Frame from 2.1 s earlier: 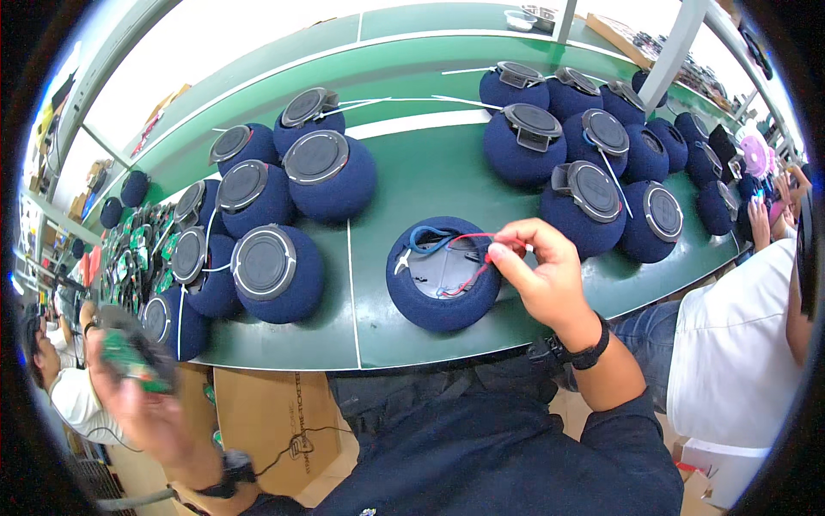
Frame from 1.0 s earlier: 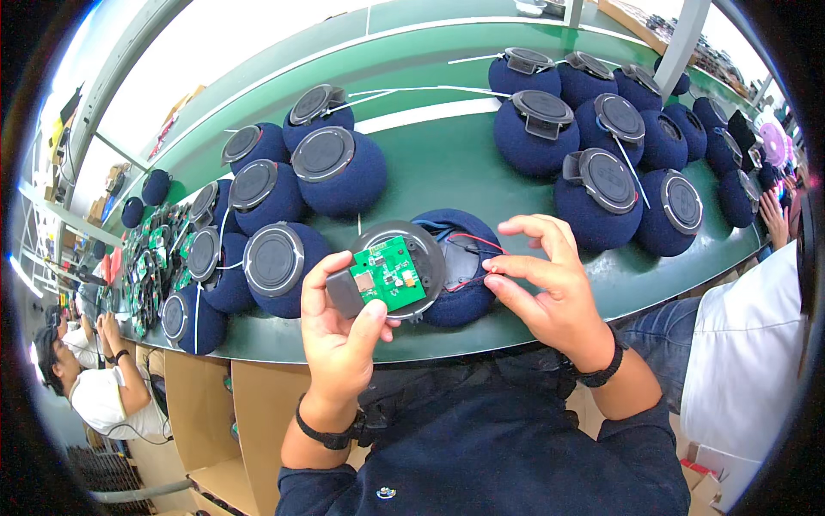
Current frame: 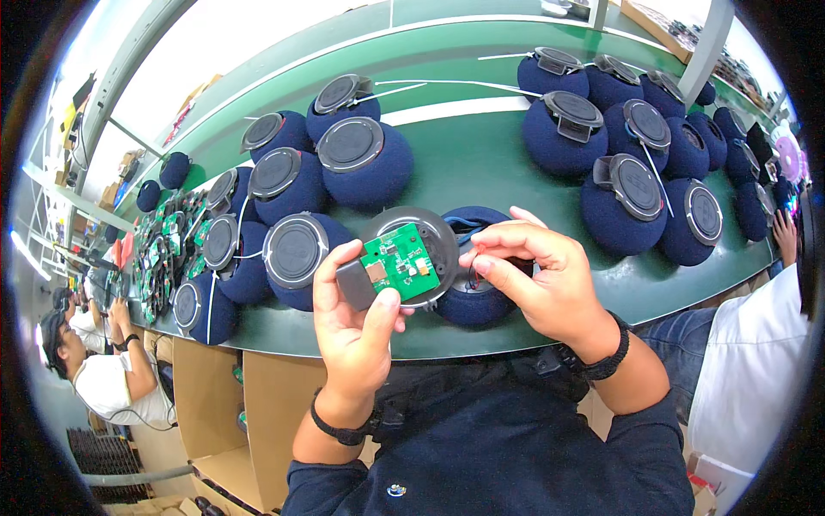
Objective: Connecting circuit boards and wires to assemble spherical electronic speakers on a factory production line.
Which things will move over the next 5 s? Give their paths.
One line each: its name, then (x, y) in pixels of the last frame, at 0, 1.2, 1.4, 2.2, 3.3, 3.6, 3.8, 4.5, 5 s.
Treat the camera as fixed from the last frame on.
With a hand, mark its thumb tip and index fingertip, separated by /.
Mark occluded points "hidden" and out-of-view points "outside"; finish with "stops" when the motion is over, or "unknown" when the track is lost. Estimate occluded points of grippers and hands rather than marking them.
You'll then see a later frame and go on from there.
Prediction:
round black speaker cap with green circuit board: (406, 258) (447, 255) (452, 255) (446, 252) (455, 258) (456, 257) (455, 257) (428, 267) (423, 269)
left hand: (391, 292)/(352, 240) (444, 291)/(413, 217) (444, 297)/(416, 223) (435, 278)/(408, 212) (432, 277)/(406, 212) (440, 275)/(415, 212) (438, 279)/(411, 217) (407, 284)/(373, 236) (403, 287)/(369, 238)
right hand: (477, 273)/(474, 253) (480, 291)/(488, 280) (480, 289)/(489, 279) (486, 286)/(484, 276) (483, 286)/(487, 220) (481, 291)/(480, 232) (490, 280)/(484, 211) (511, 245)/(507, 231) (499, 239)/(484, 230)

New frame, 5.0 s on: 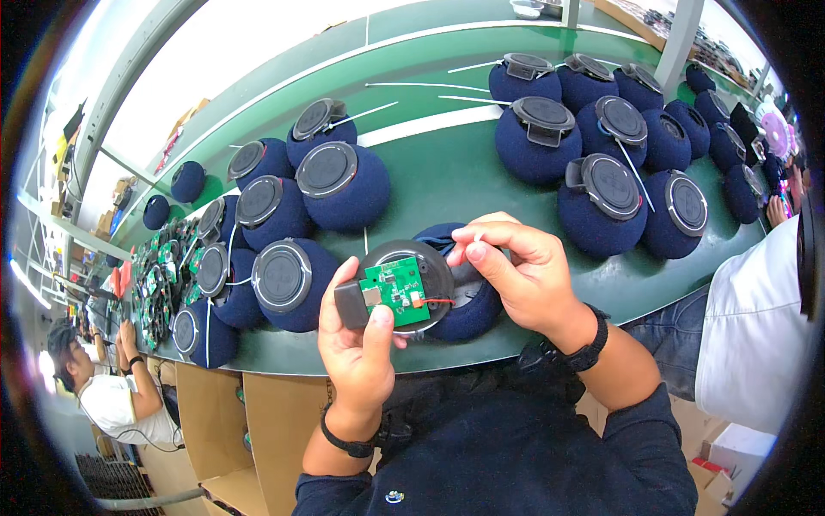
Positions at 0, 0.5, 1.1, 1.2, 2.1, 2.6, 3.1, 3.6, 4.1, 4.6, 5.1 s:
round black speaker cap with green circuit board: (401, 286) (399, 286) (406, 272) (407, 271) (418, 267) (425, 268) (412, 274) (407, 272) (431, 284) (446, 275) (451, 269)
left hand: (382, 306)/(348, 260) (383, 309)/(346, 256) (397, 292)/(364, 234) (397, 291)/(365, 233) (402, 288)/(378, 231) (409, 288)/(388, 229) (395, 298)/(358, 244) (395, 303)/(347, 250) (406, 303)/(417, 279) (418, 291)/(428, 251) (435, 296)/(437, 247)
right hand: (468, 254)/(453, 246) (452, 298)/(450, 290) (451, 286)/(447, 276) (451, 287)/(447, 276) (447, 284)/(453, 224) (453, 289)/(434, 231) (453, 335)/(442, 290) (451, 363)/(441, 295) (465, 332)/(448, 267) (473, 324)/(452, 276) (476, 316)/(458, 266)

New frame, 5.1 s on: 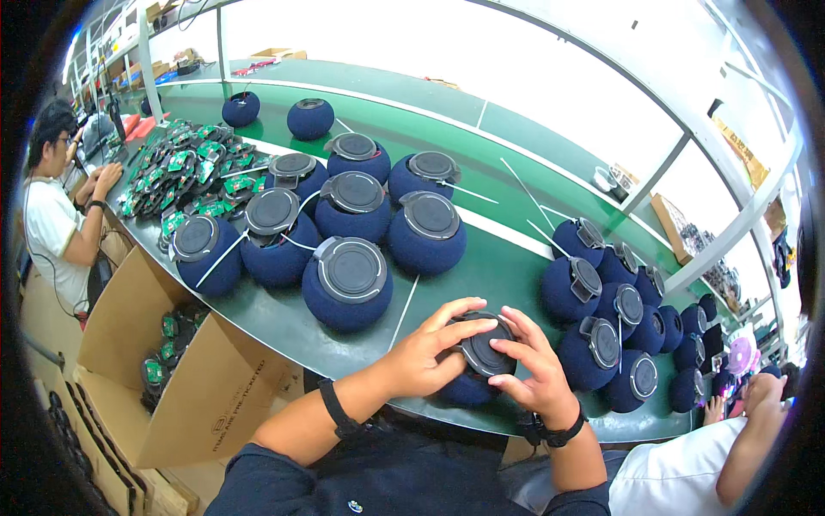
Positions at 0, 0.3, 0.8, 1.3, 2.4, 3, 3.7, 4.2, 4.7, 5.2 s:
navy spherical speaker shell with wires: (474, 365) (471, 367) (473, 365) (487, 359) (514, 357) (508, 354) (492, 359) (488, 363) (480, 350) (440, 312)
round black speaker cap with green circuit board: (487, 344) (480, 348) (482, 345) (497, 344) (509, 355) (519, 344) (504, 350) (500, 355) (494, 335) (446, 292)
left hand: (459, 358)/(493, 325) (480, 385)/(488, 310) (484, 383)/(480, 301) (473, 387)/(476, 310) (458, 401)/(453, 316) (471, 412)/(485, 334) (485, 401)/(495, 327) (489, 400)/(495, 325) (471, 380)/(469, 318) (410, 392)/(388, 398)
right hand: (483, 386)/(490, 345) (486, 387)/(494, 347) (483, 390)/(496, 342) (481, 395)/(492, 349) (484, 402)/(497, 362) (486, 415)/(498, 369) (490, 412)/(506, 367) (490, 410)/(511, 366) (486, 400)/(529, 320) (455, 356)/(489, 305)

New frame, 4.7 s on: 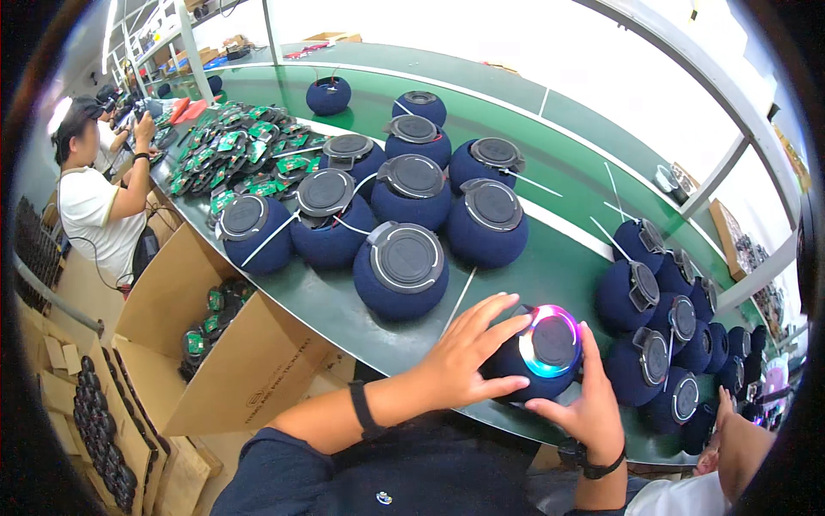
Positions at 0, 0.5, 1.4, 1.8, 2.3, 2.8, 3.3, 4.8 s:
navy spherical speaker shell with wires: (532, 355) (495, 309) (504, 311) (504, 311) (504, 311) (504, 311) (565, 299) (602, 179)
round black speaker cap with green circuit board: (549, 341) (504, 289) (510, 292) (510, 292) (510, 292) (510, 292) (573, 286) (605, 159)
left hand: (518, 383)/(525, 318) (454, 389)/(431, 392) (469, 408)/(479, 387) (475, 418)/(496, 386) (448, 373)/(425, 304) (493, 388)/(505, 344) (491, 400)/(504, 357) (498, 406)/(513, 369)
right hand: (529, 406)/(584, 324) (505, 356)/(546, 305) (541, 402)/(548, 387) (523, 409)/(537, 389) (522, 413)/(535, 392) (525, 413)/(543, 385) (516, 378)/(540, 333) (546, 180)/(550, 176)

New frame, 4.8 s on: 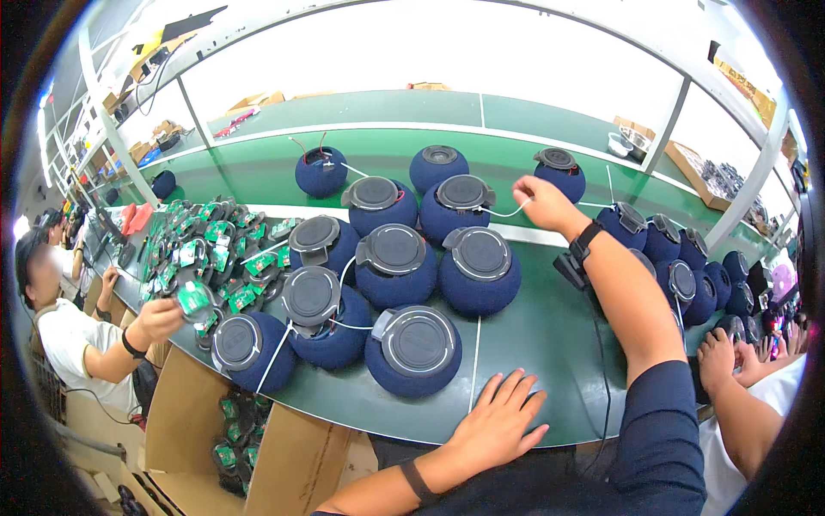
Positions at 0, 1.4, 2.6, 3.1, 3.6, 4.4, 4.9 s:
navy spherical speaker with blue loop: (438, 169) (469, 160) (545, 143) (604, 206) (617, 223) (672, 208) (698, 213)
right hand: (515, 197)/(516, 191) (463, 188)/(478, 166) (587, 132)/(553, 132) (642, 199)/(581, 165) (643, 217)/(584, 180) (665, 226)/(634, 179) (580, 234)/(669, 203)

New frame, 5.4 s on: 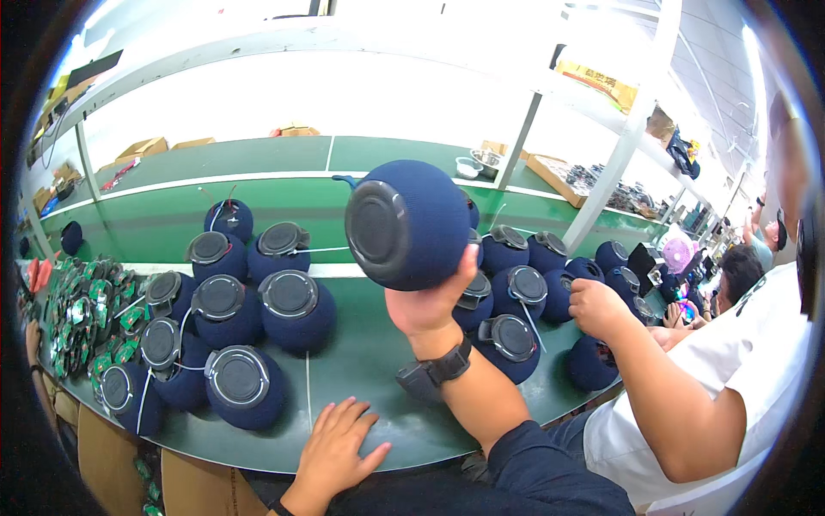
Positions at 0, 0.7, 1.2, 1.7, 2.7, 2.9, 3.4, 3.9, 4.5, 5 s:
navy spherical speaker with blue loop: (407, 224) (397, 236) (396, 240) (389, 230) (376, 243) (375, 251) (377, 258) (377, 275) (367, 287) (367, 287)
right hand: (478, 248)/(428, 202) (445, 240)/(386, 215) (439, 246)/(385, 222) (456, 239)/(393, 217) (445, 243)/(366, 237) (446, 248)/(360, 245) (425, 249)/(385, 246) (405, 259)/(400, 264) (403, 235)/(414, 223) (317, 202)/(309, 195)

